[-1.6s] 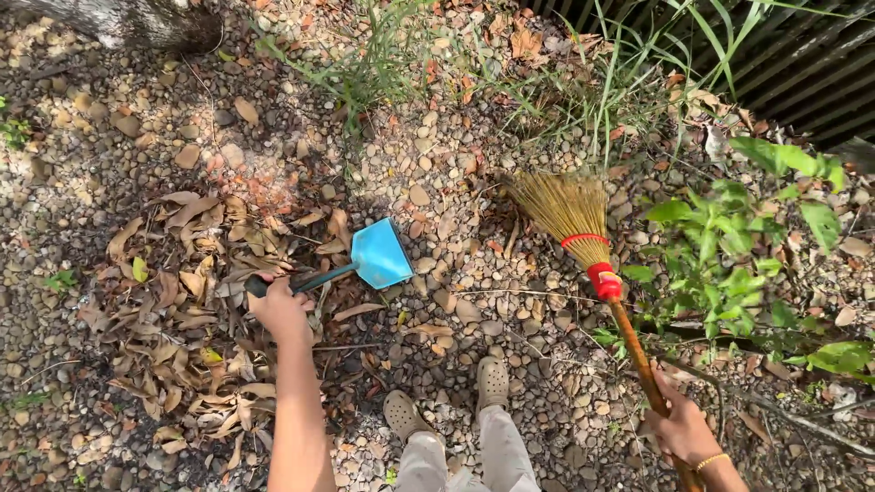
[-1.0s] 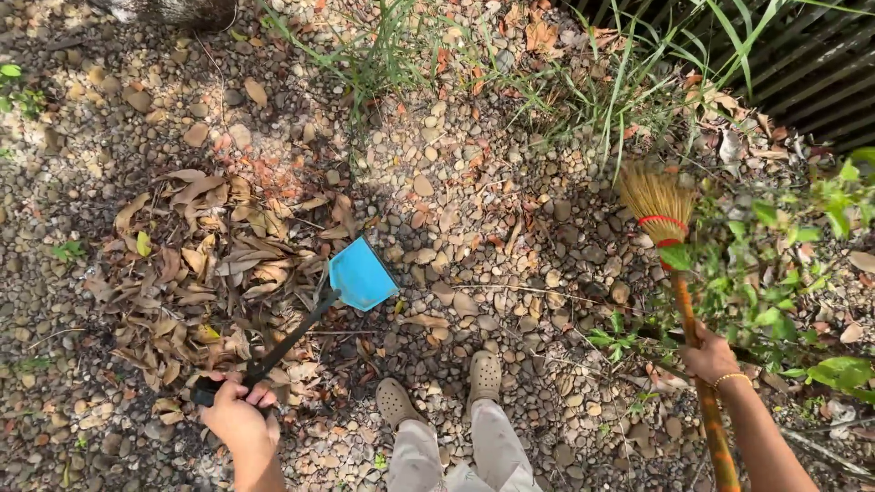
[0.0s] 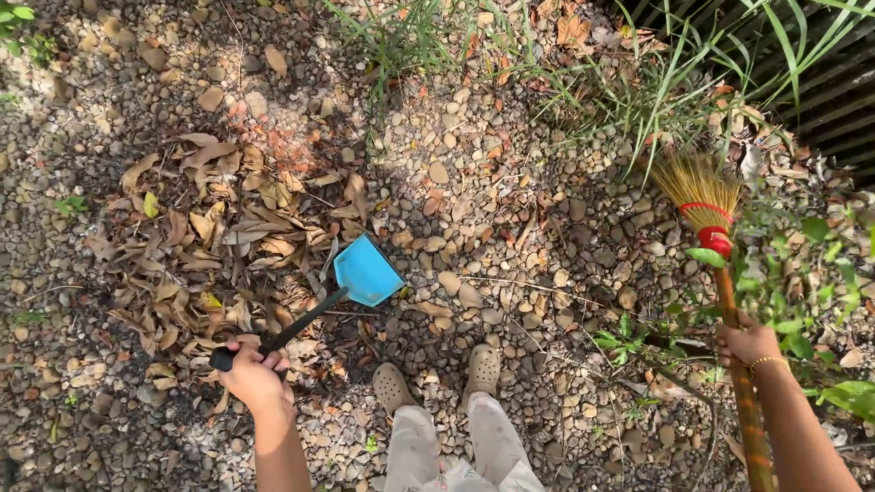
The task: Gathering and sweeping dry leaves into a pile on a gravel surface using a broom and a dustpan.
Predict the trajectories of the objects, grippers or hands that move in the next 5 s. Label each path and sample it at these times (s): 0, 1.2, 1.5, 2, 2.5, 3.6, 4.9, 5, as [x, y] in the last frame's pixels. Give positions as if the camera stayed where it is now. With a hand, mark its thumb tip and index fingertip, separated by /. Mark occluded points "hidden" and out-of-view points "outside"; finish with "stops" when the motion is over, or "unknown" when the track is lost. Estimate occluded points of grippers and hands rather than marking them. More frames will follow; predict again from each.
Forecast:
straw broom with red collar and wooden handle: [715, 243] [600, 290] [530, 277] [546, 200] [533, 201] [453, 215] [417, 247] [444, 246]
blue dustpan with long black handle: [362, 273] [342, 279] [334, 283] [320, 285] [295, 292] [282, 299] stops
left hand: [253, 351]/[237, 346] [247, 297]/[232, 294] [236, 281]/[224, 281] [224, 294]/[210, 290] [222, 311]/[209, 312] [221, 311]/[210, 314] [226, 304]/[216, 303] [223, 306]/[210, 305]
right hand: [713, 328]/[720, 310] [621, 401]/[623, 367] [565, 395]/[572, 355] [588, 315]/[590, 278] [553, 275]/[561, 263] [490, 288]/[490, 258] [483, 350]/[482, 303] [505, 355]/[509, 309]

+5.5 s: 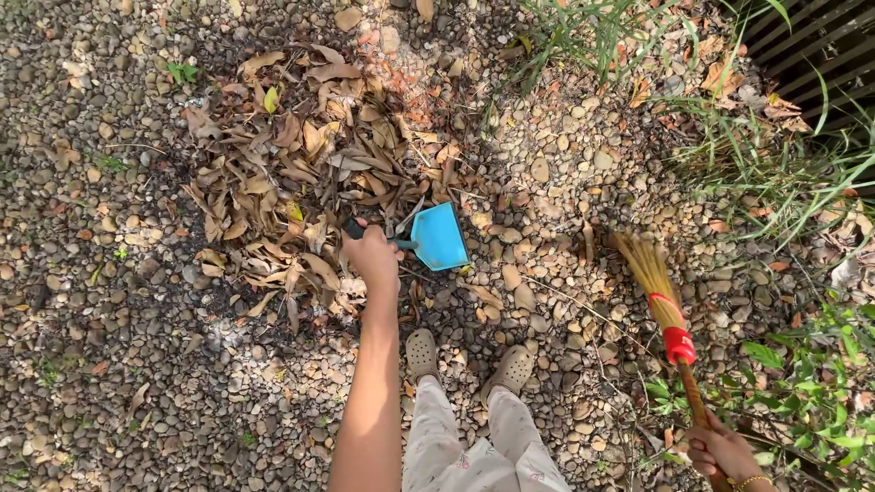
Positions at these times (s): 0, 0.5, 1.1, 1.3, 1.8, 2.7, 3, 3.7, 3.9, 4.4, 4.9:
straw broom with red collar and wooden handle: [678, 346] [554, 277] [638, 239] [568, 247] [524, 249] [520, 277] [516, 280] [482, 304] [434, 270] [597, 258] [547, 257]
blue dustpan with long black handle: [435, 238] [427, 241] [421, 243] [416, 241] [422, 244] [382, 265] [357, 279] [340, 277] [337, 278] [344, 271] [355, 271]
left hand: [378, 230]/[364, 224] [384, 228]/[373, 225] [375, 232]/[364, 227] [380, 232]/[368, 231] [374, 232]/[364, 227] [303, 327]/[290, 320] [295, 313]/[285, 310] [309, 303]/[300, 298] [302, 299]/[294, 293] [296, 292]/[286, 282] [312, 286]/[302, 278]
right hand: [686, 424]/[697, 439] [584, 378]/[590, 342] [651, 335]/[662, 300] [585, 333]/[592, 298] [566, 377]/[570, 326] [535, 384]/[549, 349] [532, 410]/[548, 367] [491, 408]/[508, 369] [463, 391]/[481, 347] [597, 362]/[616, 324] [550, 348]/[564, 316]

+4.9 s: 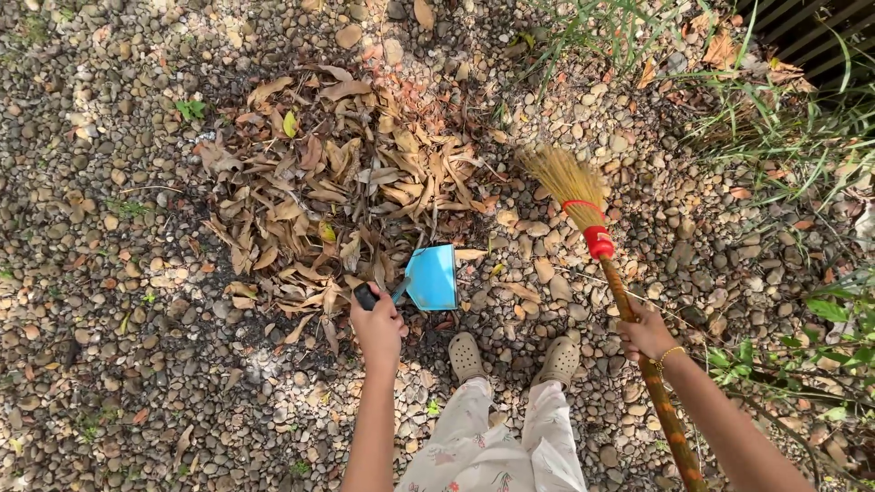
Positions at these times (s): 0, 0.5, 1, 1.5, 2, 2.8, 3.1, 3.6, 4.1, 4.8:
straw broom with red collar and wooden handle: [599, 242] [676, 288] [581, 288] [631, 256] [577, 267] [595, 298] [557, 287] [617, 163] [550, 178] [606, 106]
blue dustpan with long black handle: [429, 279] [440, 279] [445, 278] [443, 277] [435, 281] [422, 283] [414, 283] [418, 274] [426, 257] [432, 251]
left hand: [390, 300]/[379, 293] [380, 296]/[371, 291] [390, 302]/[379, 292] [382, 295]/[373, 286] [395, 290]/[386, 284] [384, 290]/[378, 285] [378, 290]/[370, 288] [389, 277]/[380, 273] [384, 278]/[377, 272] [393, 284]/[384, 275]
right hand: [618, 331]/[624, 298] [685, 398]/[703, 362] [596, 387]/[606, 348] [650, 379]/[667, 336] [592, 362]/[601, 324] [611, 396]/[621, 358] [590, 394]/[597, 356] [639, 249]/[647, 213] [599, 252]/[590, 224] [676, 193]/[666, 156]

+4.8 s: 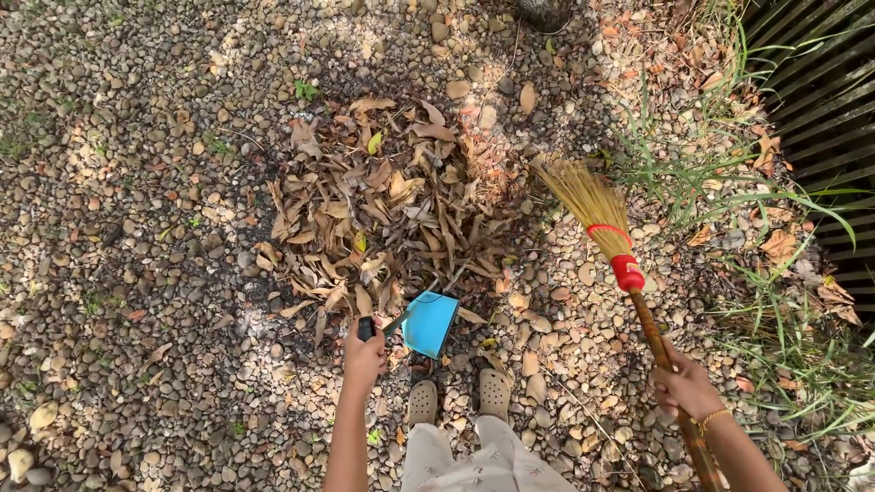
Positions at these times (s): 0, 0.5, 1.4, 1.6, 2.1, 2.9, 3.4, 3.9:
straw broom with red collar and wooden handle: [628, 272] [621, 222] [646, 161] [668, 192] [639, 241] [631, 155] [557, 230] [632, 237]
blue dustpan with long black handle: [427, 324] [434, 305] [443, 302] [441, 297] [446, 294] [446, 294] [438, 297] [439, 301]
left hand: [383, 336]/[380, 325] [373, 359]/[368, 355] [378, 367]/[373, 352] [375, 371]/[369, 358] [386, 359]/[380, 345] [385, 355]/[379, 341] [387, 358]/[381, 347] [383, 364]/[377, 350]
right hand: [652, 376]/[660, 339] [630, 286]/[632, 279] [665, 241]/[668, 214] [672, 250]/[675, 244] [665, 327]/[676, 297] [648, 233]/[654, 208] [598, 310]/[600, 282] [642, 313]/[647, 296]

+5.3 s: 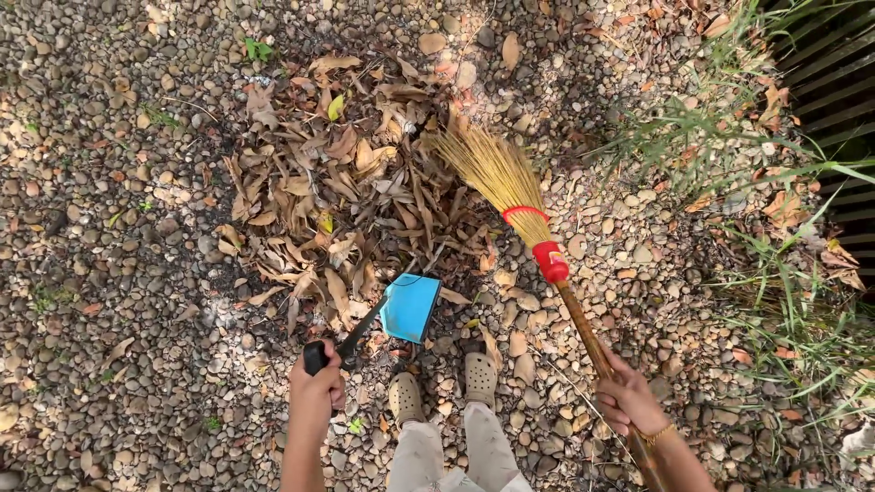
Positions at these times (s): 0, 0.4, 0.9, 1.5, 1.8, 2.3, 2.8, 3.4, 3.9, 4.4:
straw broom with red collar and wooden handle: [550, 262] [639, 225] [529, 237] [577, 246] [544, 270] [605, 212] [552, 272] [584, 266] [557, 364] [778, 387]
blue dustpan with long black handle: [406, 309] [405, 309] [408, 309] [396, 309] [401, 309] [400, 309] [420, 304] [422, 315] [435, 332] [552, 316]
left hand: [336, 370]/[331, 355] [343, 372]/[335, 359] [343, 374]/[335, 358] [356, 363]/[349, 353] [350, 354]/[344, 343] [354, 366]/[348, 350] [349, 354]/[342, 339] [351, 359]/[343, 345] [298, 379]/[291, 363] [384, 379]/[383, 340]
right hand: [595, 380]/[597, 339] [649, 307]/[647, 298] [572, 346]/[575, 305] [594, 344]/[604, 308] [585, 396]/[592, 354] [612, 286]/[621, 259] [589, 403]/[594, 357] [573, 361]/[592, 325] outside/[557, 468] outside/[752, 463]

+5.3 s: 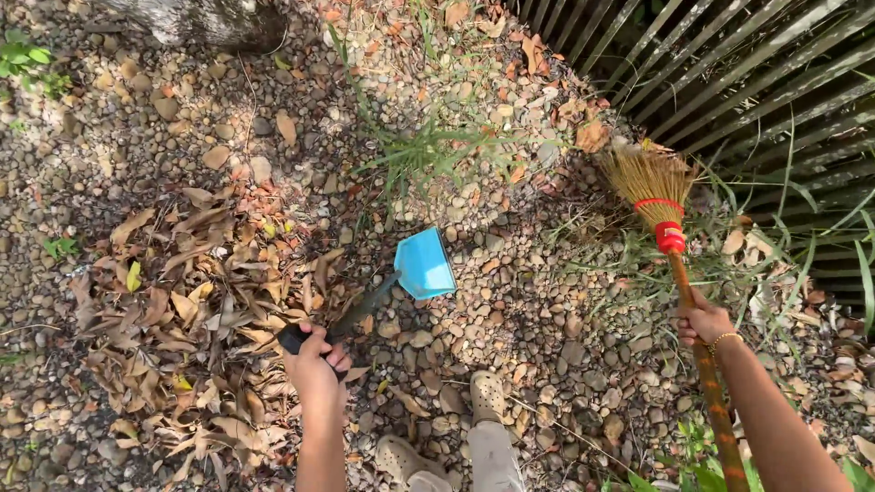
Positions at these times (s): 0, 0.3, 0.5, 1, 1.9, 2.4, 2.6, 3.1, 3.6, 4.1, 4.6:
straw broom with red collar and wooden handle: [670, 238] [619, 270] [658, 263] [603, 232] [629, 270] [614, 275] [638, 241] [584, 261] [584, 214] [556, 276] [622, 246]
blue dustpan with long black handle: [421, 267] [426, 259] [424, 258] [416, 260] [402, 278] [398, 281] [398, 283] [391, 282] [383, 282] [375, 287] [366, 292]
left hand: [323, 337]/[307, 327] [332, 275]/[320, 275] [345, 259]/[332, 255] [356, 262]/[341, 259] [352, 262]/[343, 261] [348, 264]/[340, 262] [343, 267]/[334, 265] [344, 268]/[333, 266] [340, 270]/[329, 266] [347, 271]/[337, 270] [335, 287]/[324, 283]
right hand: [673, 312]/[675, 295] [653, 371]/[658, 335] [690, 385]/[694, 345] [618, 313]/[621, 286] [635, 356]/[643, 321] [638, 397]/[647, 348] [645, 337]/[662, 298] [619, 364]/[626, 322] [595, 289]/[605, 255] [607, 394]/[609, 346] [631, 332]/[639, 310]

